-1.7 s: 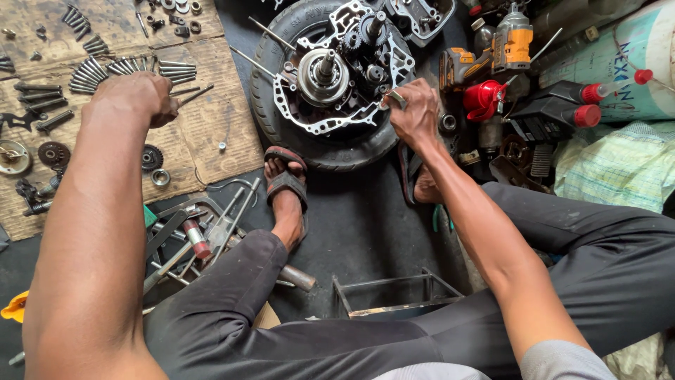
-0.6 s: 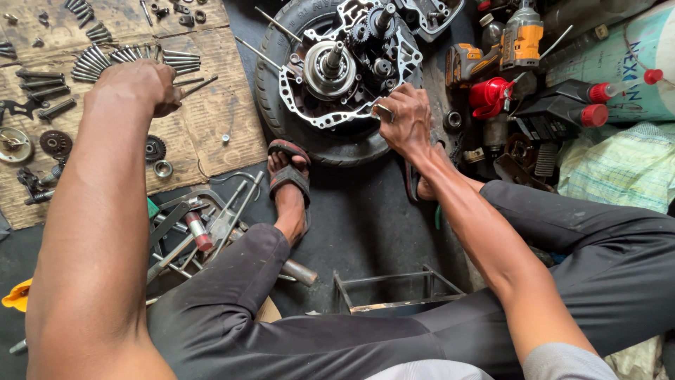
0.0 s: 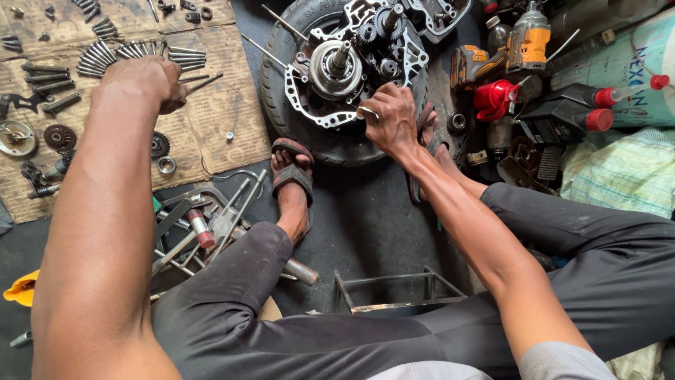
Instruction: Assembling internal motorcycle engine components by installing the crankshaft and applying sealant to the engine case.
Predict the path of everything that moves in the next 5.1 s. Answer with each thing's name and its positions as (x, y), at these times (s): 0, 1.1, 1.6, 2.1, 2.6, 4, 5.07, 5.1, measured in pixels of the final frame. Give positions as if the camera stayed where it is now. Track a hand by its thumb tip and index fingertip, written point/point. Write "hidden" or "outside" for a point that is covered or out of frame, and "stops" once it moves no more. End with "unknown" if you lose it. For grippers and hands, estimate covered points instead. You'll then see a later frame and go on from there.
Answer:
small sealant tube: (368, 112) (383, 112) (385, 114) (392, 116) (383, 114) (363, 112) (371, 108) (371, 108)
right hand: (365, 108)/(362, 111) (377, 105)/(377, 107) (386, 108)/(379, 110) (389, 112)/(385, 112) (375, 111)/(376, 110) (361, 110)/(356, 109) (368, 104)/(364, 104) (368, 104)/(364, 104)

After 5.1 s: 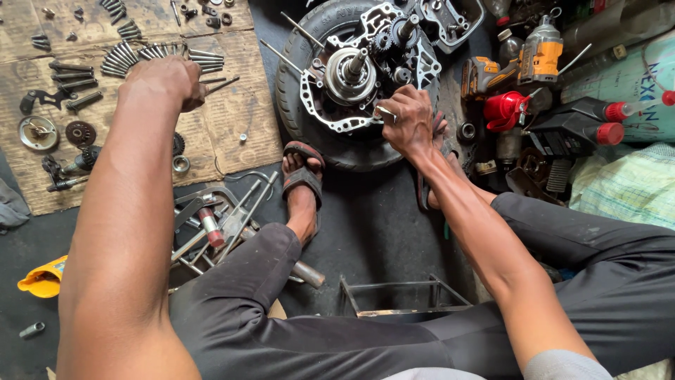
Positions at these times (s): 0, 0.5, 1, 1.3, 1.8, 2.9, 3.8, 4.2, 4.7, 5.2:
small sealant tube: (385, 113) (380, 117) (375, 119) (368, 121) (369, 116) (371, 118) (390, 106) (374, 112) (358, 116) (362, 118)
right hand: (382, 109)/(378, 109) (377, 111)/(372, 112) (375, 117)/(369, 118) (366, 118)/(363, 119) (367, 112)/(362, 109) (371, 113)/(365, 112) (377, 105)/(376, 102) (367, 112)/(365, 110) (365, 112)/(354, 115) (371, 113)/(359, 115)

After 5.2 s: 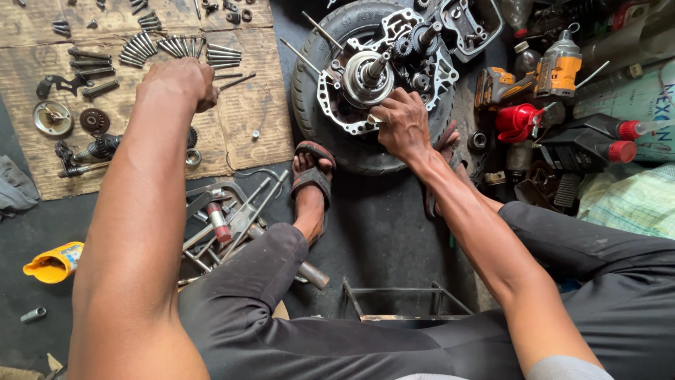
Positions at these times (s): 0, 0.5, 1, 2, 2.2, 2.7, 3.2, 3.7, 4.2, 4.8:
small sealant tube: (376, 119) (374, 120) (366, 132) (374, 128) (372, 127) (364, 127) (364, 129) (359, 128) (356, 123) (357, 123)
left hand: (212, 95)/(204, 89) (214, 100)/(203, 93) (221, 101)/(212, 89) (212, 105)/(198, 99) (207, 105)/(195, 102) (208, 104)/(197, 100) (205, 103)/(197, 94) stops
right hand: (385, 114)/(373, 116) (386, 114)/(371, 115) (372, 134)/(365, 132) (370, 127)/(367, 122) (368, 124)/(366, 121) (367, 125)/(361, 125) (365, 126)/(361, 128) (361, 127)/(354, 126) stops

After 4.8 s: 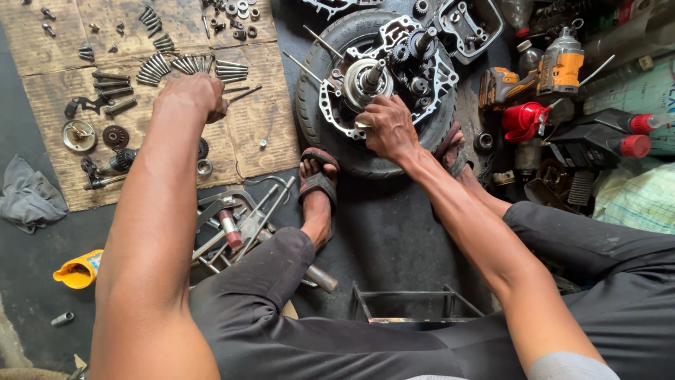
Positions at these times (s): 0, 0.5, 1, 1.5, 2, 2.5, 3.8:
small sealant tube: (363, 126) (364, 127) (371, 127) (373, 130) (380, 127) stops
right hand: (370, 125)/(361, 124) (368, 123)/(361, 125) (374, 125)/(368, 127) (378, 129)/(370, 130) (387, 124)/(378, 128) (382, 128)/(377, 126) (392, 126)/(381, 125)

